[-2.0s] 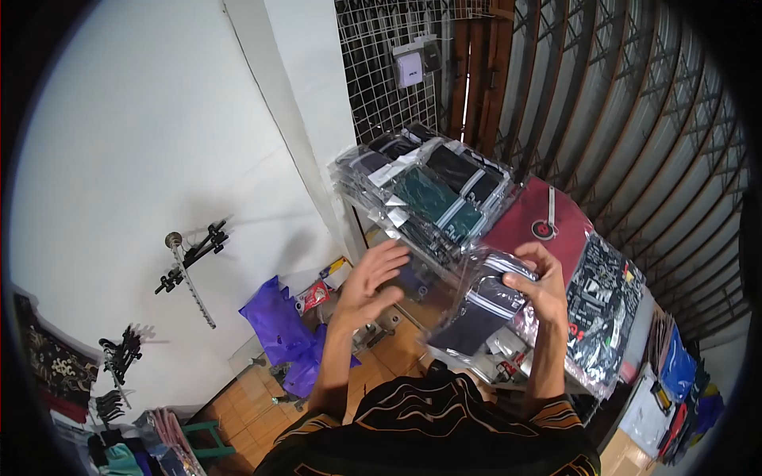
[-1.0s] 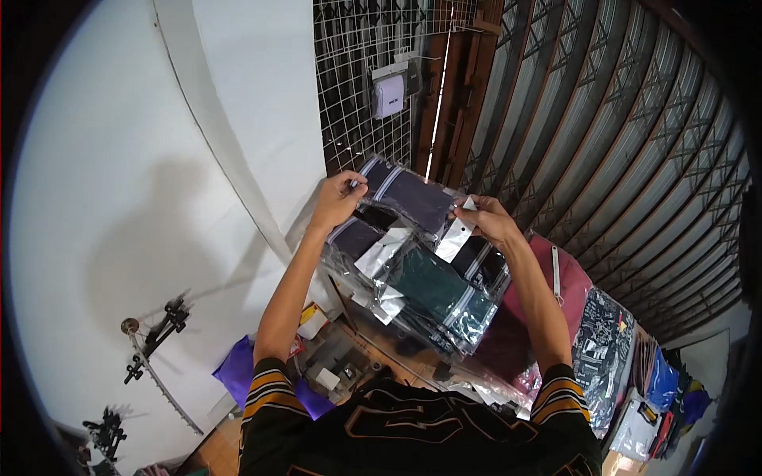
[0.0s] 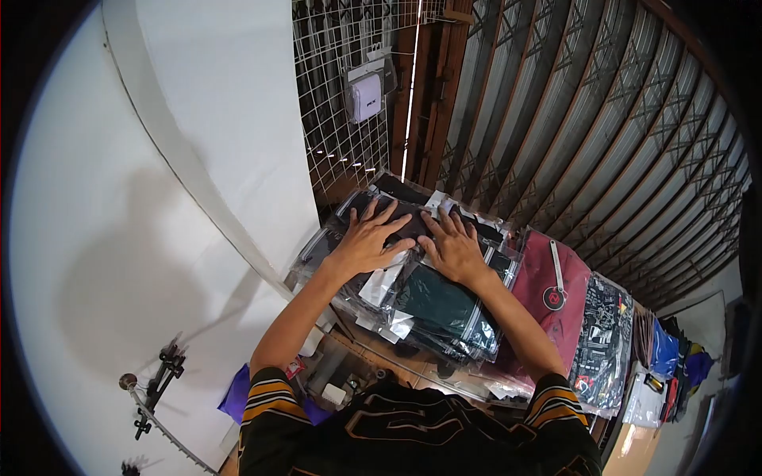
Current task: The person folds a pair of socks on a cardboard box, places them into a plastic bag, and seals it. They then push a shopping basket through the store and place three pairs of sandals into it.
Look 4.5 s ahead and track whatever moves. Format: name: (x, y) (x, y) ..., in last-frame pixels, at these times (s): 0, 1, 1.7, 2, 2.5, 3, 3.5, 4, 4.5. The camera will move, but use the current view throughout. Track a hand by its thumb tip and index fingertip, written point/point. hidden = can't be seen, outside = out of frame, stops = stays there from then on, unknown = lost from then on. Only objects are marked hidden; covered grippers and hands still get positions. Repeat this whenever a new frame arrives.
left hand: (410, 248)/(408, 218) (444, 382)/(457, 374) (428, 413)/(423, 406) (482, 459)/(479, 452) outside outside/(632, 475) (664, 452)/(666, 449) (675, 431)/(685, 423) (679, 419)/(685, 413)
right hand: (422, 241)/(427, 213) (555, 298)/(556, 281) (588, 450)/(583, 448) outside outside outside outside outside outside

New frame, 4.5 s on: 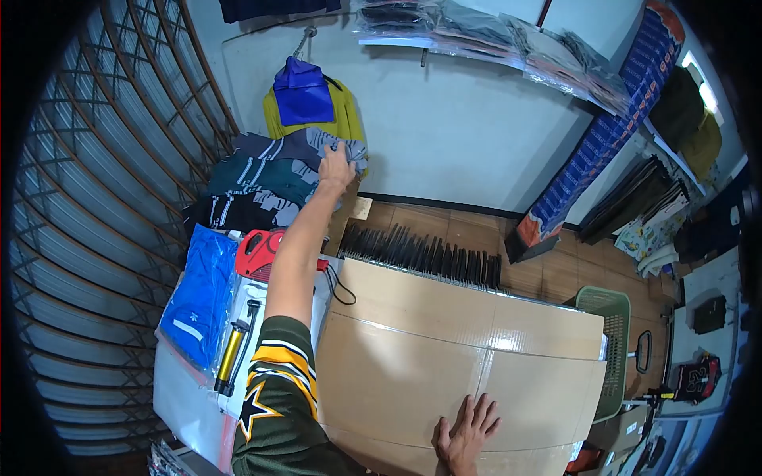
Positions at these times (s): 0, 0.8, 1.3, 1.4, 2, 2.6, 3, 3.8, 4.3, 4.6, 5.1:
pair of long gray-purple socks: (295, 145) (295, 145) (295, 145) (295, 145) (287, 145) (267, 128) (444, 336) (469, 436) (455, 416) stops
left hand: (352, 164)/(342, 146) (331, 203)/(319, 174) (323, 192)/(317, 172) (331, 187)/(323, 158) (324, 158)/(317, 148) (214, 60)/(232, 49) unknown

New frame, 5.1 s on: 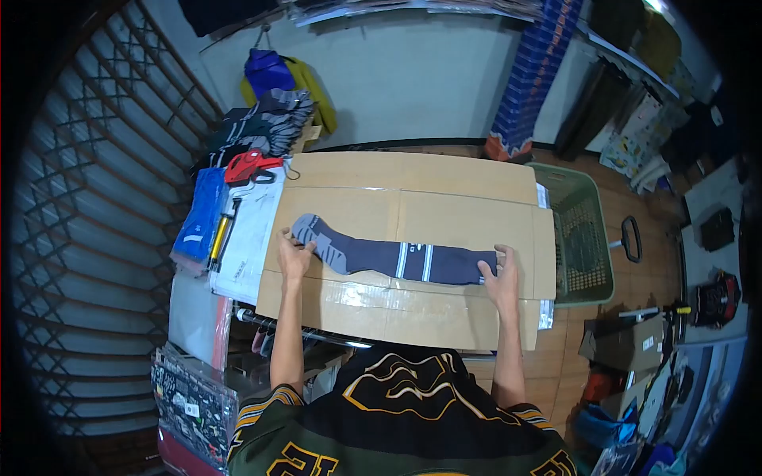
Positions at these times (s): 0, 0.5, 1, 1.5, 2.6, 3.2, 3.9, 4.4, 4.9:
pair of long gray-purple socks: (391, 258) (392, 259) (389, 256) (389, 256) (361, 252) (363, 252) (363, 253) (360, 255) (388, 262)
left hand: (313, 243)/(289, 229) (313, 246)/(295, 226) (411, 276)/(415, 264) (424, 282)/(431, 247) (334, 267)/(321, 248) (332, 247)/(297, 237) (333, 248)/(298, 237) (331, 244)/(307, 235) (373, 286)/(377, 269)
right hand: (482, 262)/(497, 247) (489, 264)/(499, 248) (474, 277)/(500, 272) (477, 265)/(488, 267) (380, 259)/(404, 239) (379, 273)/(399, 229) (376, 277)/(379, 232) (368, 280)/(385, 230) (404, 288)/(425, 242)

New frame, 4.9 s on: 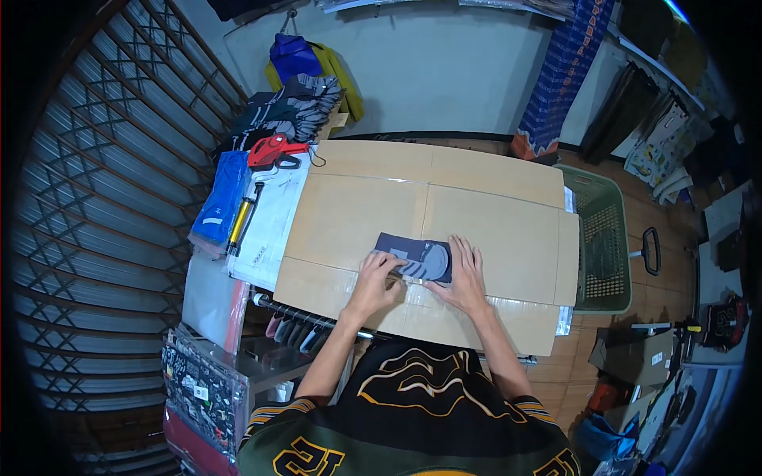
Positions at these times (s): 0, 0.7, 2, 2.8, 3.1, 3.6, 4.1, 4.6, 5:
clear plastic bag with white header: hidden hidden hidden (285, 409) (301, 422) (308, 428) (317, 429) (309, 420) (314, 426)
left hand: (397, 281)/(402, 263) (416, 282)/(414, 230) (295, 410)/(290, 407) (285, 420)/(286, 418) (318, 441)/(316, 436) (280, 436)/(279, 429) (287, 434)/(287, 431) (281, 443)/(282, 439) (280, 441)/(270, 433)
right hand: (427, 284)/(452, 239) (429, 284)/(440, 245) (317, 400)/(309, 387) (328, 438)/(324, 426) (308, 425)/(312, 416) (331, 427)/(330, 425) (345, 432)/(347, 429) (353, 399)/(351, 396) (355, 404)/(355, 403)

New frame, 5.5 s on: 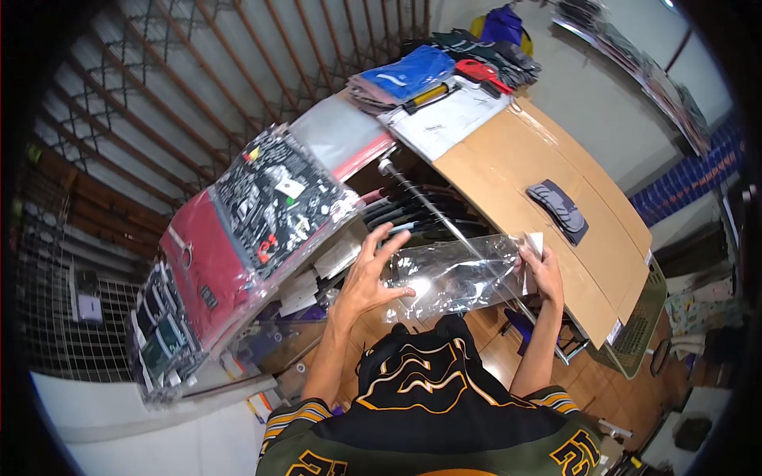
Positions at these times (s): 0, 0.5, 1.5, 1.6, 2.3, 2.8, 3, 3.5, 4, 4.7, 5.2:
pair of long gray-purple socks: (557, 211) (557, 211) (592, 241) (592, 240) (577, 251) (577, 245) (573, 241) (568, 225) (557, 212) (556, 207) (554, 193)
clear plastic bag with white header: (462, 274) (512, 192) (566, 181) (567, 181) (567, 178) (564, 173) (561, 173) stops
left hand: (413, 295)/(405, 232) (480, 221)/(477, 216) (568, 221)/(568, 206) (570, 222)/(569, 206) (565, 218)/(565, 209) (563, 213)/(562, 209) (563, 213)/(564, 209) (553, 218)/(553, 187) (547, 222)/(541, 185) stops
right hand: (521, 248)/(519, 251) (576, 196)/(581, 189) (589, 248)/(610, 229) (591, 247)/(611, 230) (582, 263)/(587, 237) (576, 255)/(589, 232) (569, 248)/(584, 227) (566, 236)/(586, 216) (556, 231)/(569, 215) (556, 243)/(561, 223) (554, 237)/(559, 215)

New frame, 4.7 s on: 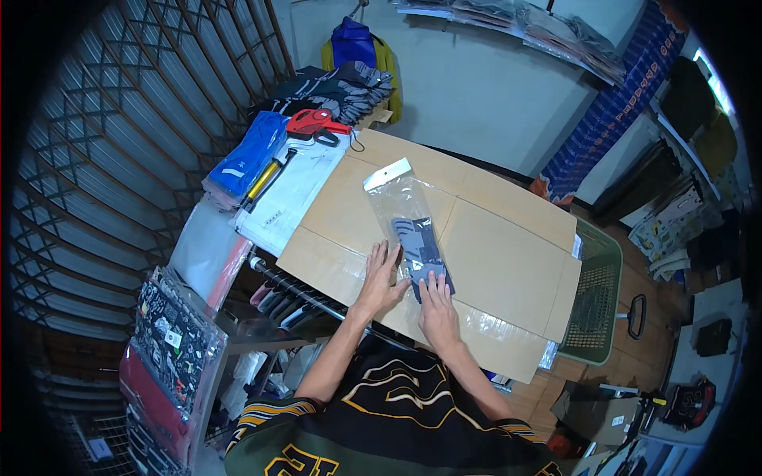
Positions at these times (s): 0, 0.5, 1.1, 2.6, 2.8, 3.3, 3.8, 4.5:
pair of long gray-purple socks: (423, 256) (415, 240) (408, 225) (410, 219) (415, 217) (415, 223) (415, 222) (419, 230)
left hand: (409, 284)/(398, 244) (406, 283)/(394, 244) (406, 281)/(393, 243) (402, 260)/(395, 249) (397, 257)/(393, 249) (395, 267)/(400, 264) (398, 256)/(392, 267) (402, 272)/(406, 257)
right hand: (427, 304)/(425, 281) (423, 298)/(420, 273) (416, 284)/(416, 259) (440, 255)/(449, 246) (441, 255)/(446, 246) (445, 266)/(439, 260) (440, 252)/(444, 257) (447, 251)/(446, 264)

